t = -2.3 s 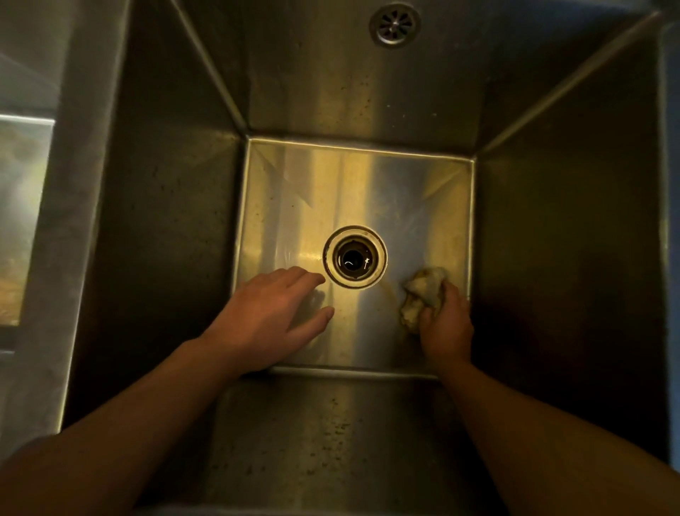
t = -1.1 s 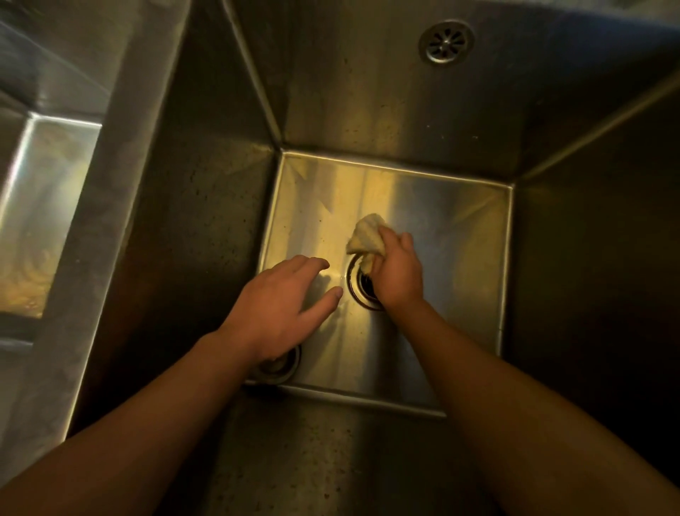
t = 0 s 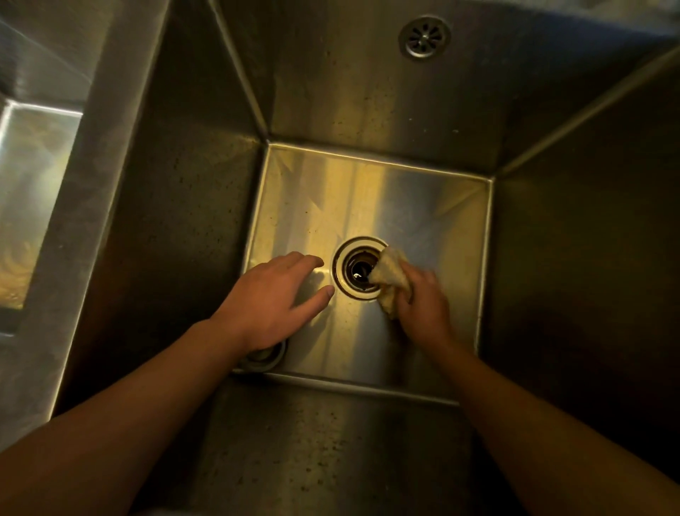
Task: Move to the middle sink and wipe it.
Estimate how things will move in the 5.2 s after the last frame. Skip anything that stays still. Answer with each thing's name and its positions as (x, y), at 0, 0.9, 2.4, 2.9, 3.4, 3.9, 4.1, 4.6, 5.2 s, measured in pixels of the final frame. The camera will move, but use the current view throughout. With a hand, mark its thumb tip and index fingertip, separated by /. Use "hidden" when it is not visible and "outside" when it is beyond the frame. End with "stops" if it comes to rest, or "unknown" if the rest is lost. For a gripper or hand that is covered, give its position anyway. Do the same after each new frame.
crumpled beige cleaning cloth: (390, 277) (422, 320) (376, 319) (346, 327) (301, 290) (282, 264) (276, 226) (330, 196) (404, 250)
left hand: (331, 288)/(324, 261) (342, 306)/(337, 278) (327, 303)/(321, 274) (312, 291)/(303, 263) (281, 290)/(277, 255) (280, 284)/(269, 262) (280, 282)/(269, 261) (276, 274)/(264, 250) (287, 283)/(277, 255)
right hand: (401, 292)/(399, 263) (427, 336)/(435, 297) (381, 340)/(393, 291) (352, 350)/(345, 307) (302, 313)/(297, 267) (282, 290)/(274, 252) (287, 242)/(278, 209) (338, 211)/(335, 182) (408, 266)/(416, 243)

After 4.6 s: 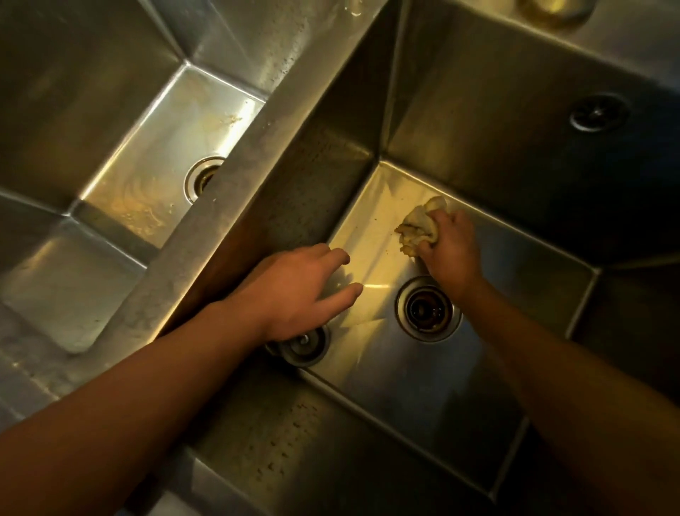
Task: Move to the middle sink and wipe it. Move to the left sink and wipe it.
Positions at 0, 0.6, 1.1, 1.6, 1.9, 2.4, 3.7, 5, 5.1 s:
crumpled beige cleaning cloth: (420, 227) (475, 306) (412, 374) (464, 364) hidden hidden hidden (546, 491) (551, 479)
left hand: (362, 286)/(352, 258) (370, 298)/(361, 267) (367, 301)/(358, 278) (394, 375)/(379, 291) unknown
right hand: (423, 244)/(430, 216) (474, 324)/(490, 304) (407, 390)/(420, 368) (463, 386)/(489, 371) unknown

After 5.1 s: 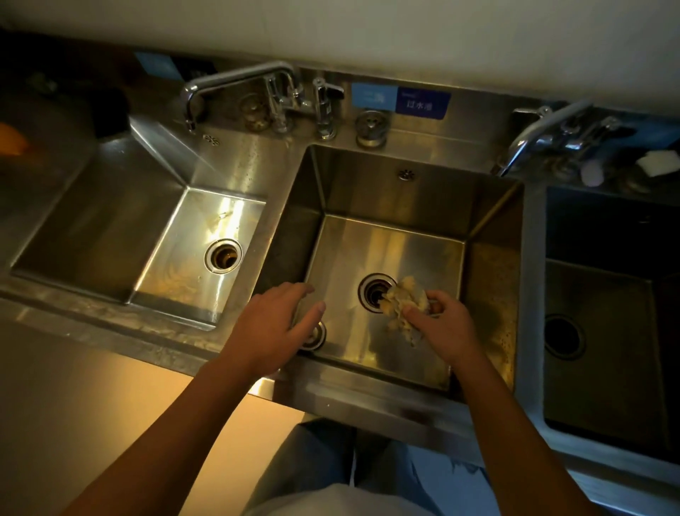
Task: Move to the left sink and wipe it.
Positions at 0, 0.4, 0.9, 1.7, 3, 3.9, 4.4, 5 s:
crumpled beige cleaning cloth: (405, 306) (374, 273) (356, 268) (222, 267) (106, 242) (196, 244) (189, 235) (223, 215)
left hand: (320, 303)/(314, 286) (281, 271)/(280, 255) (265, 263)/(283, 249) (122, 293)/(141, 268) (25, 238)/(55, 234) (153, 229)/(167, 226) (150, 212)/(162, 213) (158, 215)/(167, 214)
right hand: (404, 307)/(413, 298) (375, 273)/(387, 262) (351, 270)/(367, 261) (223, 269)/(236, 252) (109, 244)/(109, 234) (194, 245)/(210, 230) (187, 235)/(202, 222) (220, 219)/(232, 203)

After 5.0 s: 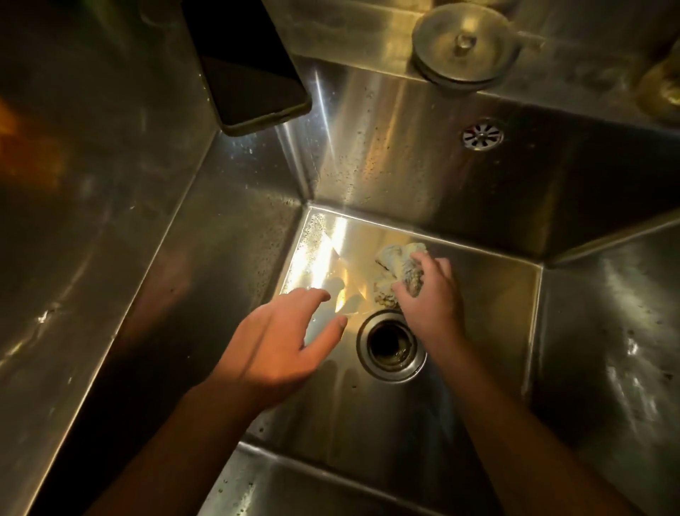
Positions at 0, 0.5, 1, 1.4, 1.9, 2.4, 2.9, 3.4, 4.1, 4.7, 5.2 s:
crumpled beige cleaning cloth: (399, 271) (324, 275) (437, 271) (318, 279) (468, 294) (443, 320) (473, 362) (471, 316) (465, 362) (433, 354) (446, 326)
left hand: (344, 315)/(336, 292) (340, 310)/(330, 299) (343, 316)/(337, 303) (338, 312)/(330, 303) (357, 323)/(349, 306) (384, 356)/(369, 335) (397, 363)/(382, 339) (404, 378)/(386, 350) (408, 382)/(397, 347) (411, 383)/(399, 351) (409, 377)/(403, 351)
right hand: (397, 280)/(416, 249) (327, 293)/(320, 260) (438, 280)/(447, 248) (324, 294)/(316, 265) (468, 302)/(483, 276) (451, 332)/(455, 299) (474, 379)/(491, 346) (481, 334)/(486, 296) (474, 387)/(482, 343) (437, 382)/(444, 335) (456, 349)/(457, 306)

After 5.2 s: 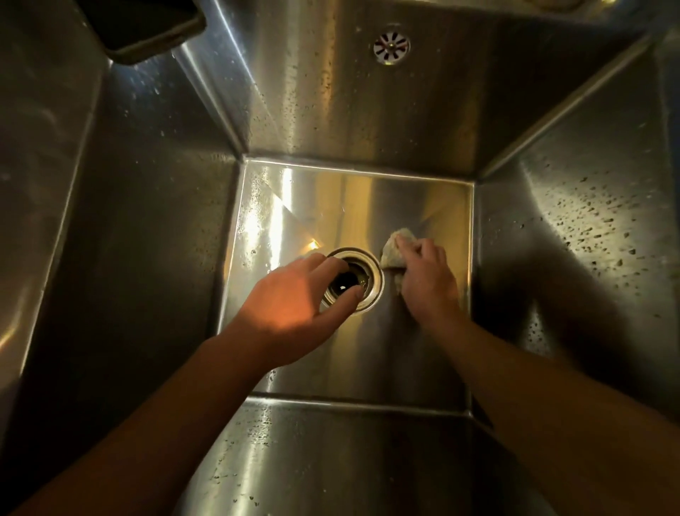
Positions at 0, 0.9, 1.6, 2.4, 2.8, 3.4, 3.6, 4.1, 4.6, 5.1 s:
crumpled beige cleaning cloth: (396, 253) (413, 246) (404, 281) (398, 256) (373, 219) (271, 200) (256, 186) (248, 243) (226, 335) (270, 357)
left hand: (360, 288)/(353, 271) (364, 275)/(352, 263) (360, 272)/(351, 263) (363, 274)/(351, 264) (315, 242)/(305, 220) (245, 251)/(238, 242) (238, 248)/(233, 241) (227, 309)/(221, 294) (218, 367)/(210, 350) (221, 363)/(213, 336)
right hand: (408, 271)/(404, 233) (416, 269)/(426, 236) (408, 307)/(409, 263) (396, 269)/(406, 236) (371, 232)/(378, 199) (284, 205)/(271, 175) (269, 193)/(252, 164) (266, 251)/(237, 233) (246, 351)/(224, 347) (287, 354)/(253, 341)

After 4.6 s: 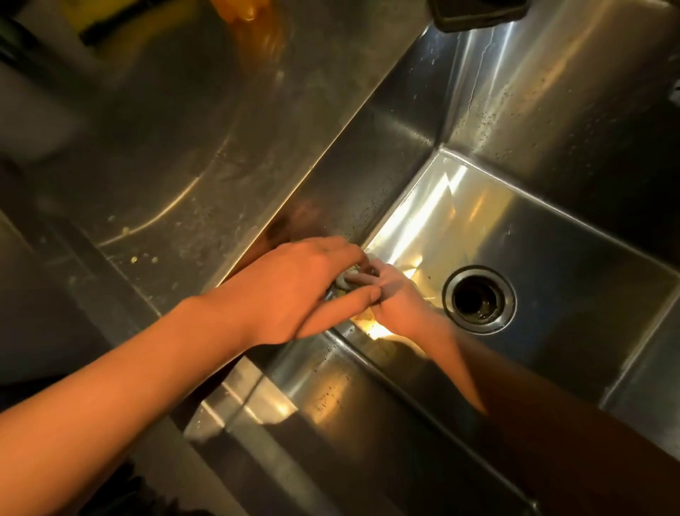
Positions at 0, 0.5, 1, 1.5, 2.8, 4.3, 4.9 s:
crumpled beige cleaning cloth: (350, 281) (373, 319) (359, 313) (390, 356) (429, 264) (450, 332) (554, 374)
left hand: (378, 289)/(367, 276) (383, 287)/(373, 268) (383, 278)/(373, 267) (383, 280)/(373, 267) (389, 284)/(386, 268) (392, 293)/(395, 274) (463, 346)/(466, 322)
right hand: (357, 303)/(344, 289) (387, 326)/(368, 298) (367, 312)/(357, 294) (392, 362)/(379, 348) (432, 272)/(437, 249) (452, 349)/(454, 316) (569, 391)/(582, 356)

